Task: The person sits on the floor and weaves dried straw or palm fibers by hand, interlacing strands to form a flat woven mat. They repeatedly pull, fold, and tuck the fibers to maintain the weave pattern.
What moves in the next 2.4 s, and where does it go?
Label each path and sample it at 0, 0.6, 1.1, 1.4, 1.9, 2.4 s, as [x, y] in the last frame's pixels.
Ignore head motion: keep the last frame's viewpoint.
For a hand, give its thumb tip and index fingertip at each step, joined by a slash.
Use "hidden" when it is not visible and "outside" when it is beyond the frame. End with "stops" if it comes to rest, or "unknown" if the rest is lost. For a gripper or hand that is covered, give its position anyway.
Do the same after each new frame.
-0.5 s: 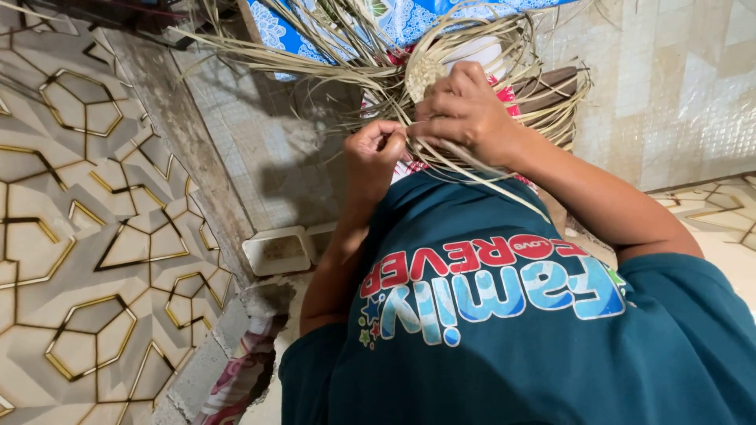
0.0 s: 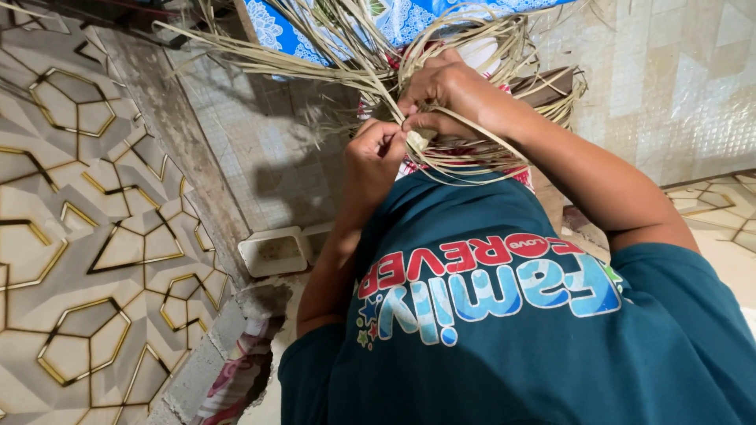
left hand: [401, 135]/[404, 143] [398, 136]/[405, 145] [400, 134]/[405, 130] stops
right hand: [402, 133]/[403, 118] [405, 121]/[404, 125] [415, 149]/[411, 144] [404, 132]/[401, 123] [397, 111]/[398, 112] [417, 148]/[423, 147]

